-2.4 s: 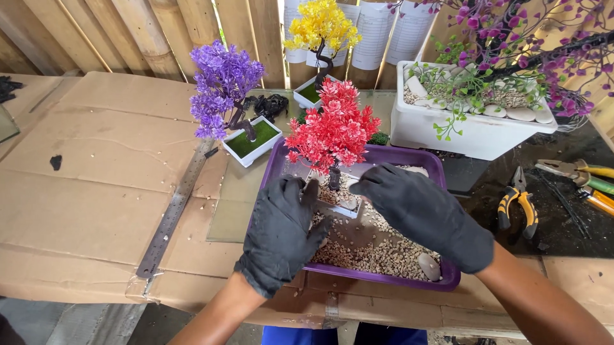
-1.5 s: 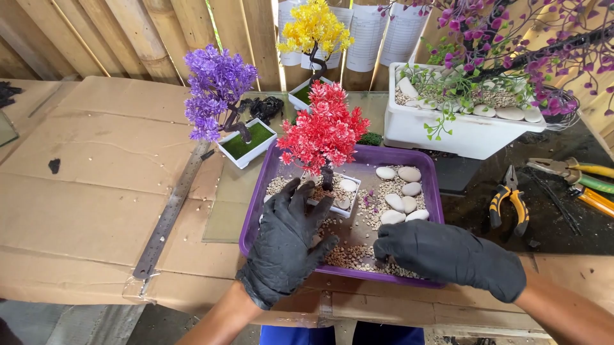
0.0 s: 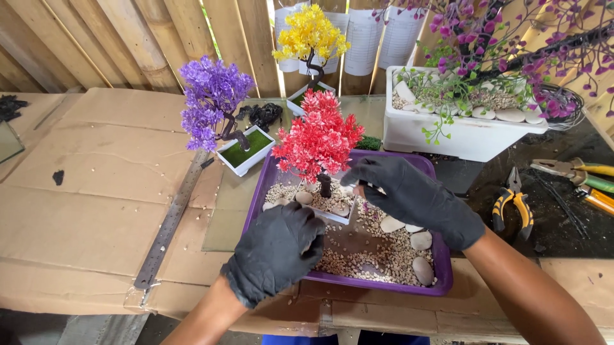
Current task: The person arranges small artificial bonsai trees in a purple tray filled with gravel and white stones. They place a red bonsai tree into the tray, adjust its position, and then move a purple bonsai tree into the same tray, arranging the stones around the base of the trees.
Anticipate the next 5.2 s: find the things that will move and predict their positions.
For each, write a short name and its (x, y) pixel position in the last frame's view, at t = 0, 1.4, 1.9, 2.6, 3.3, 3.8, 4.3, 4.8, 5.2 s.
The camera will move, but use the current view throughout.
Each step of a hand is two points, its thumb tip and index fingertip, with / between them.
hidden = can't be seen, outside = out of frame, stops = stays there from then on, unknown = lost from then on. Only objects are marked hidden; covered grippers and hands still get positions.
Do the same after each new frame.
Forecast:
left hand: (322, 236)/(317, 231) (348, 239)/(342, 195) (344, 242)/(342, 208) (344, 237)/(338, 198) (348, 225)/(337, 191) (340, 232)/(332, 197) (334, 230)/(319, 195) (329, 234)/(323, 187) (331, 237)/(321, 188)
right hand: (361, 183)/(345, 182) (354, 233)/(336, 203) (362, 238)/(348, 200) (362, 241)/(349, 199) (364, 243)/(349, 200) (353, 245)/(342, 193) (363, 232)/(349, 183) (358, 249)/(338, 200) (358, 232)/(343, 182)

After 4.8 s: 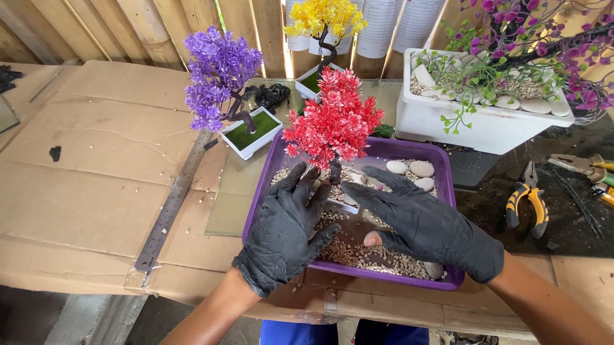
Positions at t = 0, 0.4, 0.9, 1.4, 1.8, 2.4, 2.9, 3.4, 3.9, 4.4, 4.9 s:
left hand: (338, 224)/(333, 175) (340, 227)/(330, 176) (336, 227)/(326, 174) (342, 214)/(339, 163) (339, 208)/(339, 162) (333, 206)/(328, 166) (332, 204)/(339, 164) (331, 205)/(339, 165) (331, 207)/(335, 162) (327, 213)/(329, 165) (326, 203)/(327, 158)
right hand: (367, 241)/(349, 190) (369, 223)/(355, 171) (367, 221)/(354, 165) (357, 226)/(343, 170) (362, 223)/(352, 167) (361, 216)/(351, 168) (355, 224)/(340, 171) (349, 236)/(338, 172) (344, 219)/(341, 172) (344, 219)/(343, 174) (352, 221)/(346, 171)

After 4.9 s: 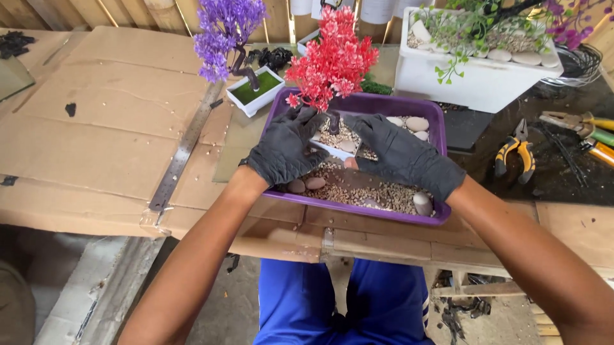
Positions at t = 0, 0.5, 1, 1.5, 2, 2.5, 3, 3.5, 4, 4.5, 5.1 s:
red bonsai tree in white pot: (333, 82) (332, 87) (332, 88) (334, 87) (333, 89) (336, 85) (328, 76) (322, 16) outside outside outside
left hand: (327, 158)/(327, 113) (328, 154)/(331, 107) (327, 153)/(329, 107) (328, 154)/(329, 108) (326, 152)/(330, 107) (330, 153)/(326, 103) (337, 147)/(321, 93) (325, 102)/(307, 51) (321, 86)/(309, 42) (314, 92)/(300, 35) (258, 113)/(231, 91)
right hand: (350, 166)/(345, 118) (355, 165)/(345, 118) (352, 165)/(346, 122) (349, 164)/(344, 121) (349, 162)/(345, 121) (350, 161)/(347, 116) (350, 153)/(346, 105) (344, 103)/(340, 53) (338, 92)/(336, 49) (351, 77)/(352, 31) (356, 76)/(360, 36)

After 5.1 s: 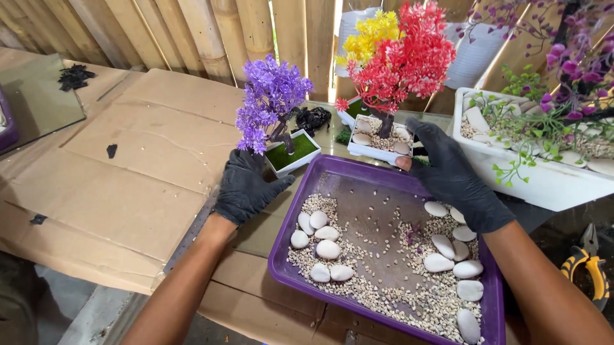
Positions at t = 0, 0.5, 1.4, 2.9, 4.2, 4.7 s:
red bonsai tree in white pot: (392, 86) (352, 77) (300, 91) (290, 82) stops
purple bonsai tree in white pot: (275, 116) (258, 129) (262, 141) (261, 122) (260, 120) (236, 102)
yellow bonsai tree in white pot: (368, 63) (368, 63) (368, 63) (377, 70) (405, 83) (407, 82)
left hand: (288, 177)/(264, 150) (277, 179)/(258, 149) (283, 201)/(260, 148) (285, 170)/(260, 135) (280, 175)/(261, 137) (266, 167)/(266, 136)
right hand: (398, 157)/(407, 117) (365, 142)/(377, 110) (320, 152)/(322, 120) (349, 128)/(352, 113) (365, 147)/(365, 126) (404, 197)/(399, 175)

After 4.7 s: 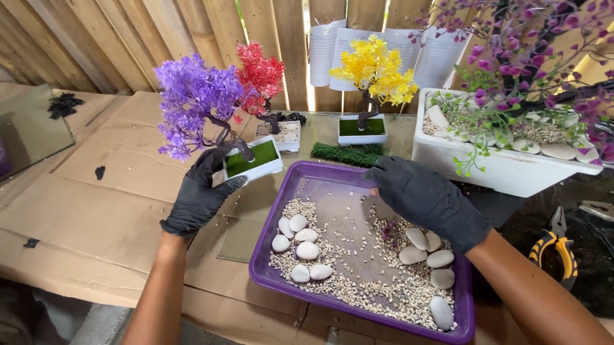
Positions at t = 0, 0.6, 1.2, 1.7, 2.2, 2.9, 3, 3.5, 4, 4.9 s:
purple bonsai tree in white pot: (209, 120) (342, 148) (332, 150) stops
white oval stone: (405, 204) (405, 204) (405, 204) (399, 202) (351, 178) (353, 180) stops
white round stone: (300, 273) (300, 273) (300, 273) (300, 273) (300, 273) (300, 273) (300, 273) (300, 273) (305, 273) (319, 181)
left hand: (243, 178)/(241, 149) (335, 201)/(334, 164) (332, 203)/(328, 172) (328, 204)/(324, 165) (328, 206)/(322, 164) (313, 209)/(312, 162) (297, 214)/(303, 181) (301, 236)/(299, 220) (314, 278)/(305, 261) (325, 185)/(315, 170)
right hand: (378, 196)/(372, 176) (385, 197)/(377, 173) (388, 193)/(383, 182) (401, 210)/(396, 195) (358, 185)/(354, 167) (359, 182)/(356, 163) (361, 185)/(358, 164) (364, 188)/(358, 171) (381, 200)/(375, 183) (369, 192)/(363, 175)

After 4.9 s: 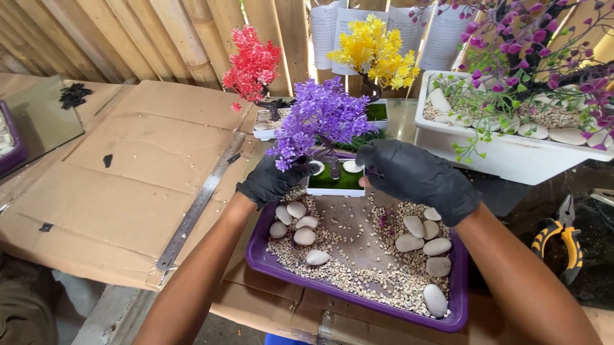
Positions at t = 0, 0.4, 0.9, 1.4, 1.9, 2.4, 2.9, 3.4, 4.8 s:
beige oval stone: (413, 226) (413, 226) (413, 226) (414, 225) (396, 192) (341, 180) (316, 184) stops
off-white oval stone: hidden hidden hidden (427, 193) (427, 193) (427, 193) (427, 193) (427, 193) (360, 182)
left hand: (321, 171)/(311, 156) (315, 166)/(313, 143) (317, 170)/(318, 152) (315, 169)/(317, 154) (315, 172)/(317, 155) (320, 188)/(316, 157) (326, 199)/(320, 163) (319, 196)/(319, 161) (314, 197)/(315, 161)
right hand: (364, 178)/(359, 161) (353, 174)/(352, 153) (381, 177)/(373, 166) (423, 233)/(421, 214) (399, 197)/(397, 193) (345, 182)/(342, 175) (327, 197)/(325, 191) (341, 194)/(338, 191) (358, 173)/(359, 173)

